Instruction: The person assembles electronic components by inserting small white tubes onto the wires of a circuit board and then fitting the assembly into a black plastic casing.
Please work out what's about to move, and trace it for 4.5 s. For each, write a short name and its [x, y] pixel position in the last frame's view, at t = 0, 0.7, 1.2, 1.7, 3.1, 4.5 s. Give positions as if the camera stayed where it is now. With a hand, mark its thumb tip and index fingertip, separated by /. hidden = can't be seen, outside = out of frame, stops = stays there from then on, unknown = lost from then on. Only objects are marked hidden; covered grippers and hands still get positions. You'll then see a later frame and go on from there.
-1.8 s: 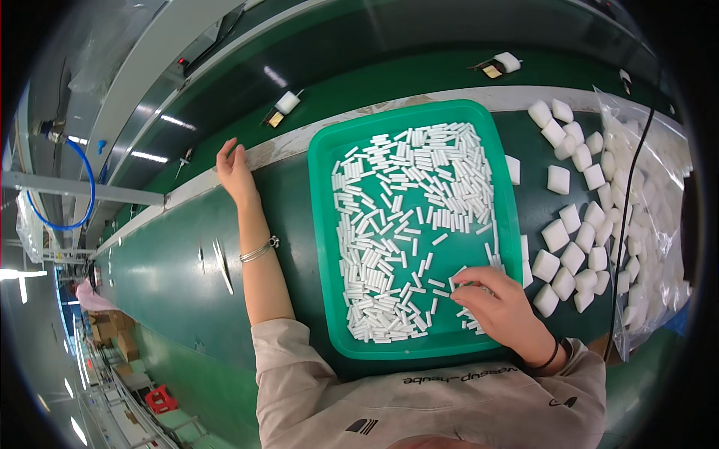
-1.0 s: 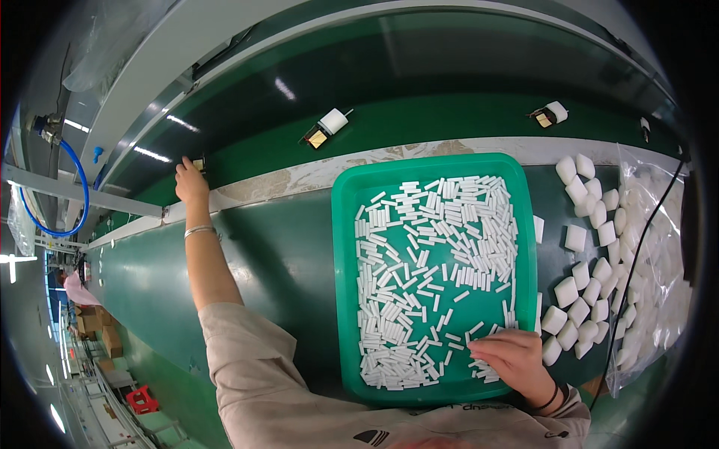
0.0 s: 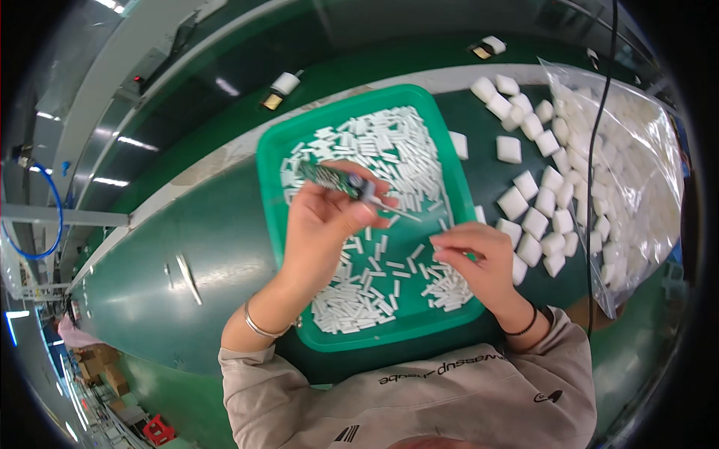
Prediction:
circuit board assembly with black casing: [337, 182] [402, 260] [396, 250] [383, 230] [397, 265] [399, 278]
white foam block: [509, 149] [509, 149] [509, 149] [502, 155] [440, 265] [445, 274]
small white tube: [437, 244] [436, 250] [430, 262] [425, 223] hidden hidden
left hand: [361, 203]/[353, 170] [426, 278]/[425, 238] [418, 274]/[410, 218] [395, 239]/[393, 211] [418, 279]/[420, 252] [423, 282]/[409, 265]
right hand: [438, 254]/[438, 240] [445, 255]/[448, 240] [438, 273]/[445, 251] [501, 160]/[505, 145] [434, 283]/[444, 248] [432, 279]/[432, 259]

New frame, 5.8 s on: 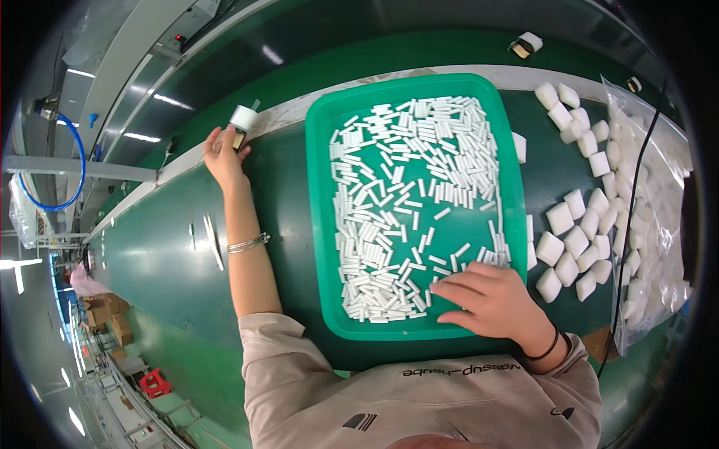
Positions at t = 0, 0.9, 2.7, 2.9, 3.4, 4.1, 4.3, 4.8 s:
circuit board assembly with black casing: [237, 136] [278, 81] stops
circuit board assembly with black casing: [170, 149] [188, 135] [450, 245] [446, 254] [433, 222] [422, 221] [427, 231] [444, 244]
white foam block: [243, 118] [287, 66] stops
white foam block: [519, 147] [519, 147] [519, 147] [519, 147] [519, 147] [548, 194] [490, 241] [488, 249]
small white tube: hidden hidden [478, 258] [479, 262] [484, 226] [476, 216] [467, 234] hidden
left hand: [232, 125]/[222, 127] [196, 137]/[189, 138] [459, 276]/[469, 240] [459, 279]/[471, 245] [459, 247]/[462, 211] [444, 237]/[442, 202] [443, 255]/[433, 213] [456, 267]/[463, 235]
right hand: [452, 315]/[446, 286] [457, 294]/[460, 285] [484, 268]/[491, 257] [479, 276]/[486, 260] [528, 157]/[536, 94] [541, 207]/[552, 182] [492, 246]/[499, 225] [479, 264]/[496, 233]

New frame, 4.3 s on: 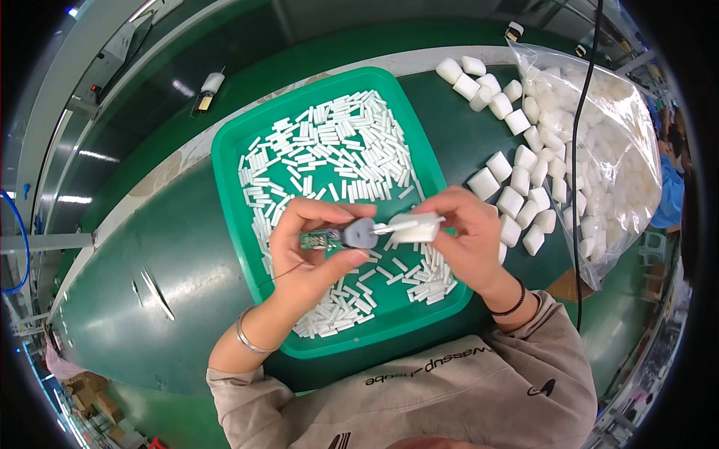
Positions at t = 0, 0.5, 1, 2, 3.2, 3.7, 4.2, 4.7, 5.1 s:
circuit board assembly with black casing: [337, 237] [362, 246] [363, 251] [362, 242] [222, 145] [137, 166] [134, 150] [139, 142] [148, 135]
white foam block: [413, 228] [413, 236] [415, 246] [412, 237] [248, 115] [143, 152] [138, 136] [143, 131] [152, 123]
left hand: [366, 255]/[343, 217] [385, 262]/[383, 230] [388, 265]/[386, 234] [386, 256]/[382, 229] [255, 163]/[250, 145] [135, 164]/[121, 181] [136, 169]/[119, 178] [147, 145]/[138, 125] [157, 140]/[154, 119]
right hand: [418, 232]/[419, 209] [409, 253]/[418, 219] [409, 266]/[440, 245] [414, 262]/[422, 215] [416, 257]/[433, 207] [401, 283]/[390, 259] [421, 299]/[401, 270] [405, 288]/[396, 262] [404, 285]/[395, 261]

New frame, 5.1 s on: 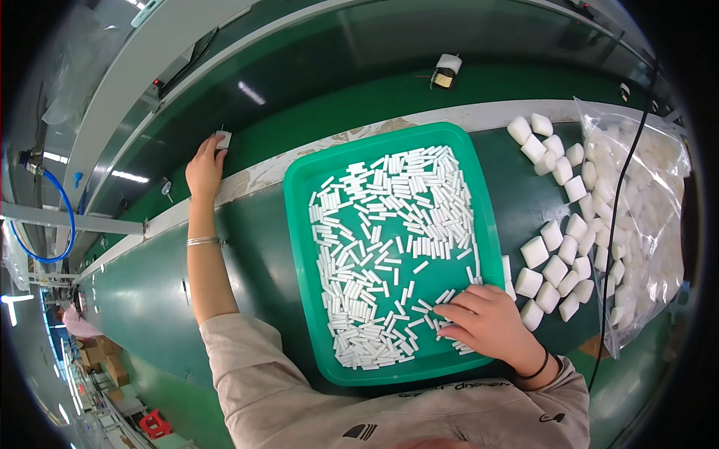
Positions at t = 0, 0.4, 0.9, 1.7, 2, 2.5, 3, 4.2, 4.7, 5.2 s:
circuit board assembly with black casing: [217, 149] [232, 144] [249, 144] stops
circuit board assembly with black casing: [166, 187] [166, 187] [166, 187] [200, 164] [197, 153] [427, 259] [409, 269] [377, 258] [398, 264] [406, 279]
white foam block: [222, 139] [237, 134] [254, 127] stops
left hand: [224, 151]/[222, 130] [238, 147]/[237, 126] [231, 137]/[220, 120] [203, 163]/[188, 159] [210, 147]/[198, 143] [423, 270]/[410, 202] [416, 314]/[410, 232] [396, 242]/[379, 209] [415, 288]/[402, 245] [429, 309]/[418, 265]
right hand: [445, 334]/[443, 312] [448, 335]/[446, 314] [448, 335]/[446, 314] [445, 336]/[438, 331] [436, 334]/[437, 326] [463, 309]/[462, 295] [453, 322]/[456, 296] [441, 293]/[430, 276] [458, 311]/[459, 294] [465, 309]/[467, 294]

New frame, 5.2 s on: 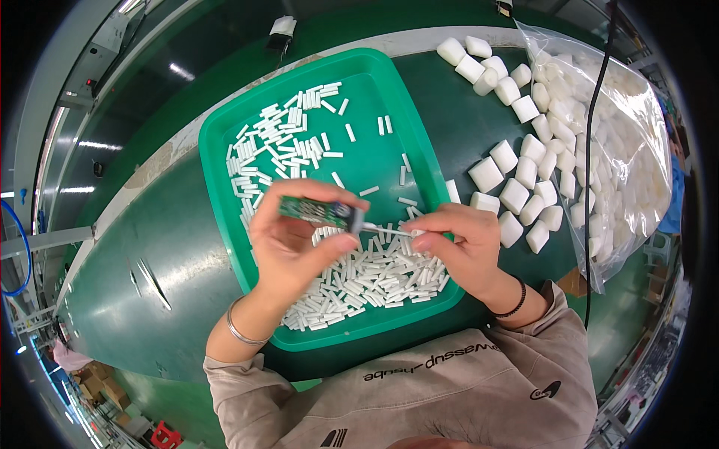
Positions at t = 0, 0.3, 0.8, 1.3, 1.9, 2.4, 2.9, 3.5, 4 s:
circuit board assembly with black casing: [322, 213] [313, 205] [339, 228] [358, 252] [360, 236] [340, 211] [330, 219] [361, 252] [360, 250]
white foam block: [503, 156] [503, 156] [503, 156] [503, 156] [503, 156] [507, 154] [440, 206] [422, 240] [419, 252]
small white tube: [415, 233] [412, 230] [412, 226] [411, 239] [404, 238] [410, 208] [398, 207] hidden hidden
left hand: [358, 247]/[332, 194] [348, 233]/[319, 184] [373, 250]/[350, 206] [391, 267]/[374, 206] [391, 262]/[372, 194] [369, 234]/[349, 190] [354, 235]/[331, 192] [382, 272]/[368, 233] [393, 274]/[387, 232]
right hand: [410, 246]/[409, 228] [414, 238]/[409, 223] [418, 233]/[418, 216] [422, 240]/[425, 230] [413, 252]/[420, 230] [515, 171]/[500, 146] [442, 221]/[438, 172] [417, 257]/[431, 214] [405, 280]/[435, 237]

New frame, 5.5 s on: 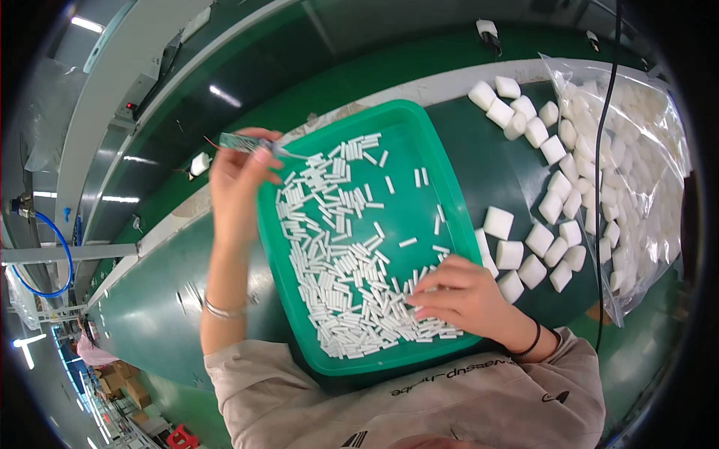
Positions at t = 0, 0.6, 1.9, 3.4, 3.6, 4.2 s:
circuit board assembly with black casing: [249, 144] [357, 274] [395, 310] [353, 285] [357, 296] [364, 287]
white foam block: [550, 207] [550, 207] [550, 207] [519, 206] [463, 271] [434, 272]
small white tube: hidden [438, 282] [412, 285] [387, 262] [397, 280] [400, 276]
left hand: [265, 150]/[263, 136] [375, 292]/[370, 243] [389, 306]/[377, 272] [365, 282]/[347, 247] [366, 299]/[345, 255] [370, 297]/[359, 255]
right hand: [424, 316]/[419, 301] [433, 294]/[434, 277] [424, 293]/[423, 283] [515, 221]/[522, 203] [454, 280]/[449, 267] [432, 290]/[434, 257]

